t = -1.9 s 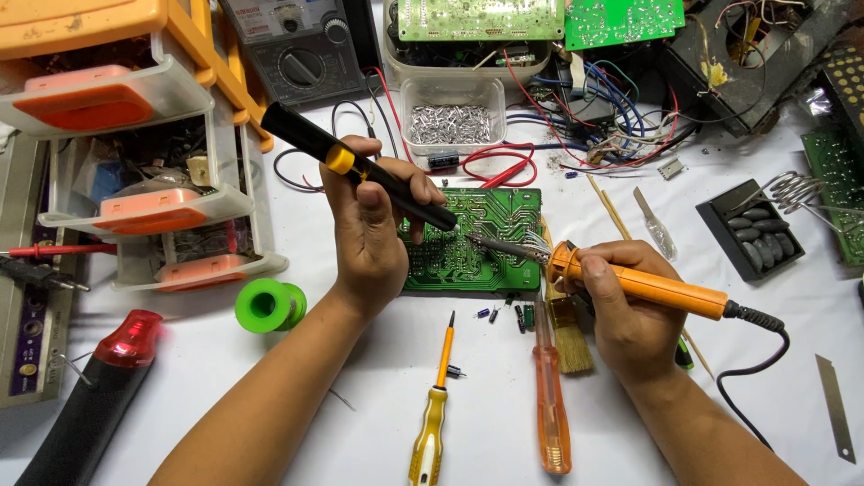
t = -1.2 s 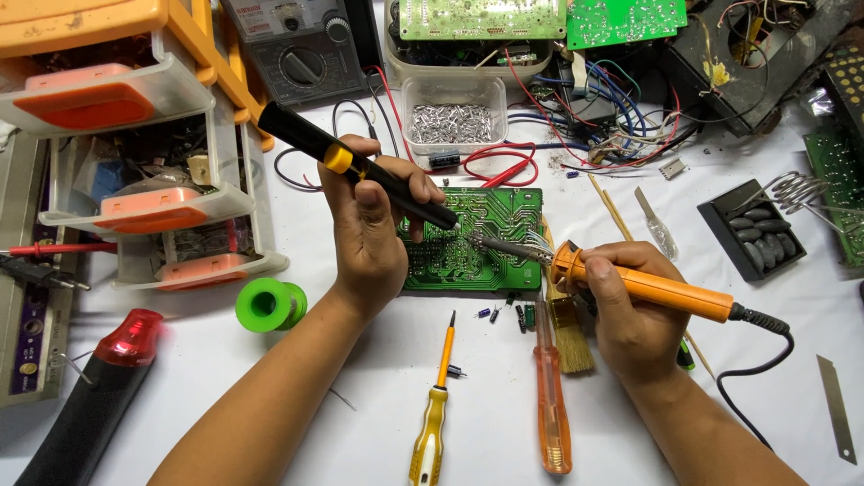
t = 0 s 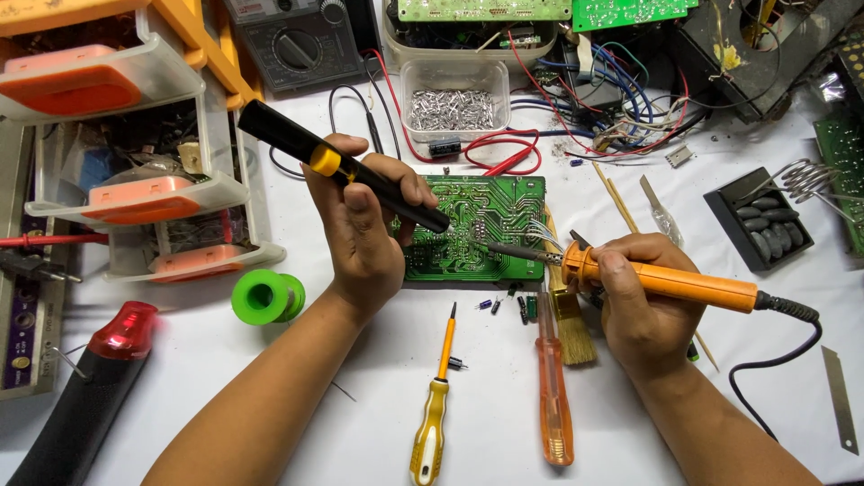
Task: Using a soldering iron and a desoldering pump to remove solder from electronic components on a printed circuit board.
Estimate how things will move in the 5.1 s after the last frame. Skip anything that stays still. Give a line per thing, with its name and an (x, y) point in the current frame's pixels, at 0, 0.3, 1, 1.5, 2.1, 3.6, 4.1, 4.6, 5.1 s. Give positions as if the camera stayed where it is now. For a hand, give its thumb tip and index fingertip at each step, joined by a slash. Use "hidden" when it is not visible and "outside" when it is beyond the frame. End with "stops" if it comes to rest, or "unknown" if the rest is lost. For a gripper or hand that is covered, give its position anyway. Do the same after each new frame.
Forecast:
black and yellow desoldering pump: (344, 167) (347, 171) (345, 171) (344, 170) (340, 163) (349, 178) (368, 195) (371, 197) (358, 190)
left hand: (341, 194)/(364, 151) (346, 195)/(368, 152) (356, 191)/(365, 161) (353, 188)/(362, 160) (342, 179)/(353, 151) (360, 202)/(367, 170) (386, 221)/(389, 186) (392, 224)/(394, 192) (372, 213)/(376, 184)
right hand: (621, 250)/(608, 258) (619, 249)/(608, 254) (612, 255)/(603, 260) (631, 257)/(623, 259) (618, 248)/(609, 248) (603, 256)/(594, 261) (601, 256)/(594, 258) (603, 256)/(594, 259) (610, 254)/(602, 256)

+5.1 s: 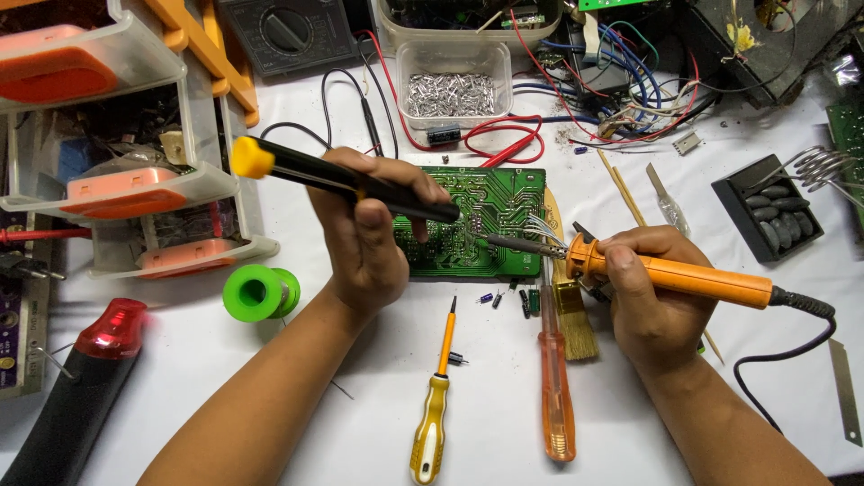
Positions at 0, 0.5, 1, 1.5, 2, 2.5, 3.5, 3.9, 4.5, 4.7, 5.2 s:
orange soldering iron: (635, 269) (633, 268) (631, 269) (631, 271) (629, 274) (616, 283) stops
black and yellow desoldering pump: (354, 184) (306, 126) (295, 120) outside (287, 44) (337, 213) (330, 217) (333, 214) (336, 211) stops
left hand: (369, 208)/(373, 176) (193, 131)/(338, 149) (98, 119)/(322, 150) outside (334, 70)/(336, 32) (358, 240)/(372, 190) (340, 239)/(362, 201) (341, 239)/(365, 199) (344, 237)/(368, 196) (353, 233)/(372, 195) (353, 231)/(375, 197)
right hand: (619, 247)/(610, 250) (619, 246)/(608, 252) (615, 246)/(604, 252) (616, 249)/(605, 254) (612, 251)/(602, 257) (596, 266)/(589, 262) (601, 261)/(589, 258) stops

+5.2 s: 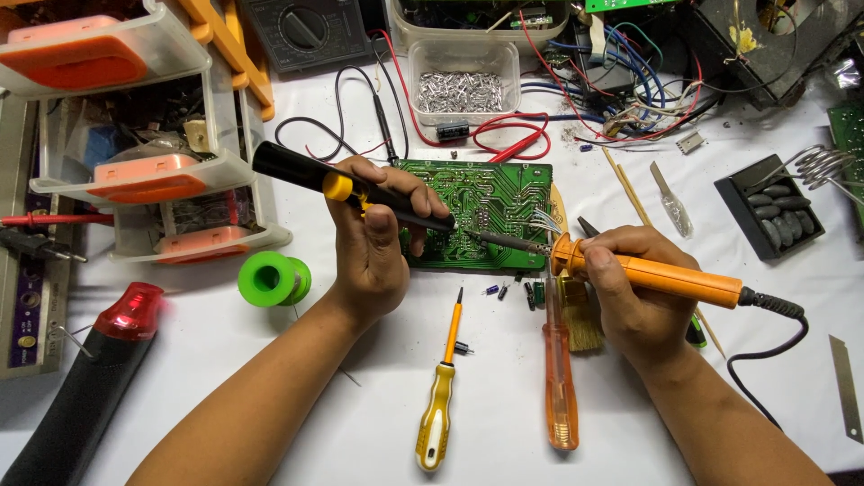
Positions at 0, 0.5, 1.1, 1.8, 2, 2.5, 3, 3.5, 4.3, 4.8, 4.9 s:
orange soldering iron: (616, 269) (616, 269) (619, 270) (617, 269) (615, 270) (618, 270) (619, 270) (625, 267) (616, 267) (643, 266) (691, 261)
right hand: (601, 248)/(592, 248) (605, 249)/(595, 250) (607, 248)/(594, 251) (603, 247)/(594, 250) (603, 248)/(593, 251) (608, 247)/(596, 250) (605, 248)/(595, 251) (609, 242)/(599, 248) (601, 245)/(592, 248) (626, 244)/(616, 245) (676, 233)/(661, 236)

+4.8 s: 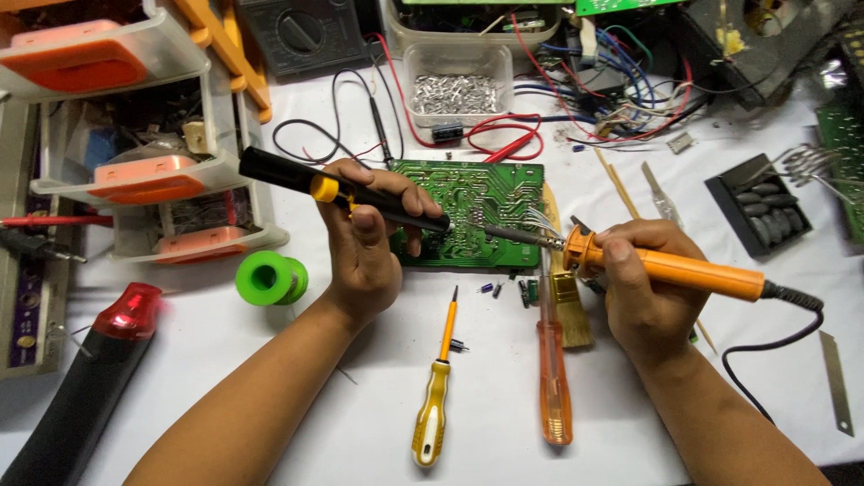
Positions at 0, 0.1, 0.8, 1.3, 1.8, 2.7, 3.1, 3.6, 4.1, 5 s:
orange soldering iron: (632, 262) (678, 256) outside outside outside outside stops
black and yellow desoldering pump: (344, 193) (346, 194) (341, 204) (337, 205) (328, 198) (311, 197) (310, 193) (312, 186) (319, 180) (322, 181)
green circuit board with brown component side: (467, 215) (467, 215) (467, 215) (467, 215) (467, 215) (467, 215) (460, 220) (630, 85) (670, 136) (612, 134)
left hand: (360, 213)/(368, 187) (364, 216)/(371, 191) (361, 225)/(367, 198) (350, 229)/(361, 198) (340, 214)/(355, 191) (314, 210)/(331, 183) (306, 211)/(325, 176) (291, 204)/(319, 171) (311, 201)/(331, 163) (316, 199)/(335, 164)
right hand: (617, 241)/(608, 243) (664, 230)/(650, 233) outside outside outside (516, 307)/(535, 205) (471, 288)/(447, 169) (623, 210)/(657, 68) (764, 212)/(670, 91) (648, 272)/(637, 133)

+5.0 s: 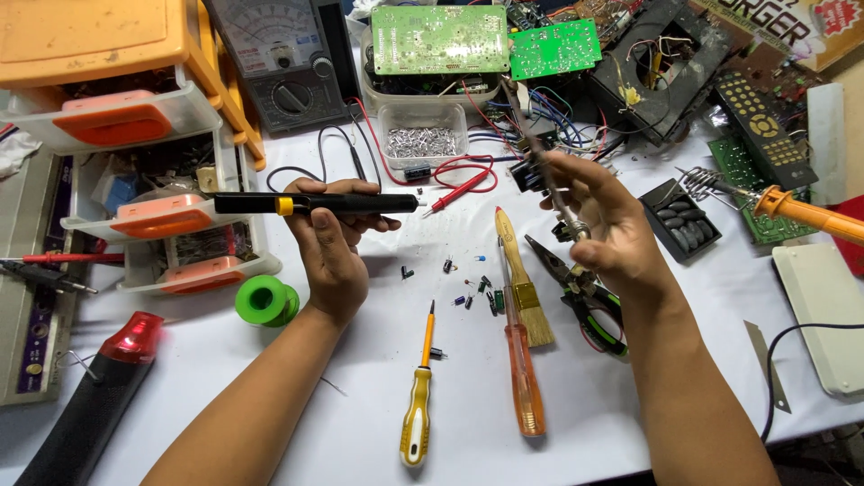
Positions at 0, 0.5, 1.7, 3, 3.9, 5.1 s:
black and yellow desoldering pump: (316, 204) (306, 200) (291, 189) (339, 253) (321, 262) (321, 262)
green circuit board with brown component side: (540, 159) (501, 200) (466, 240) (475, 233) (470, 237) (462, 232)
left hand: (312, 215)/(327, 190) (308, 204)/(315, 193) (294, 195)/(304, 172) (379, 229)/(401, 197) (419, 224)/(438, 225) (409, 218)/(404, 248)
right hand: (574, 257)/(555, 156) (497, 272)/(513, 185) (471, 294)/(465, 215) (477, 292)/(478, 206) (474, 285)/(468, 208) (827, 251)/(805, 251)

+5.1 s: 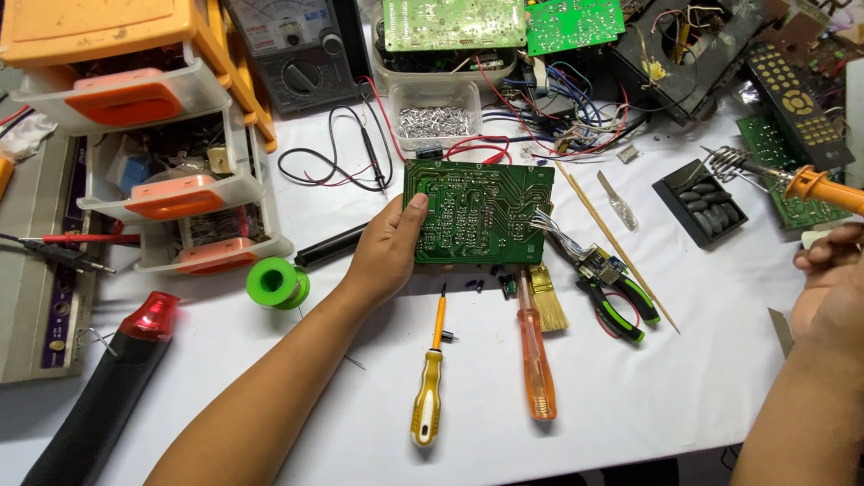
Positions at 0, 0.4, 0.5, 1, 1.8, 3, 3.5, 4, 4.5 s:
orange soldering iron: (826, 189) (826, 183) (825, 181) (824, 168) (548, 239) (526, 241) stops
green circuit board with brown component side: (477, 213) (471, 208) (470, 206) (457, 197) stops
left hand: (422, 199)/(417, 230) (407, 199)/(423, 213) (402, 202)/(426, 208) (400, 194)/(381, 178) (402, 187)/(418, 168) (404, 186)/(424, 191) (404, 184)/(408, 219) stops

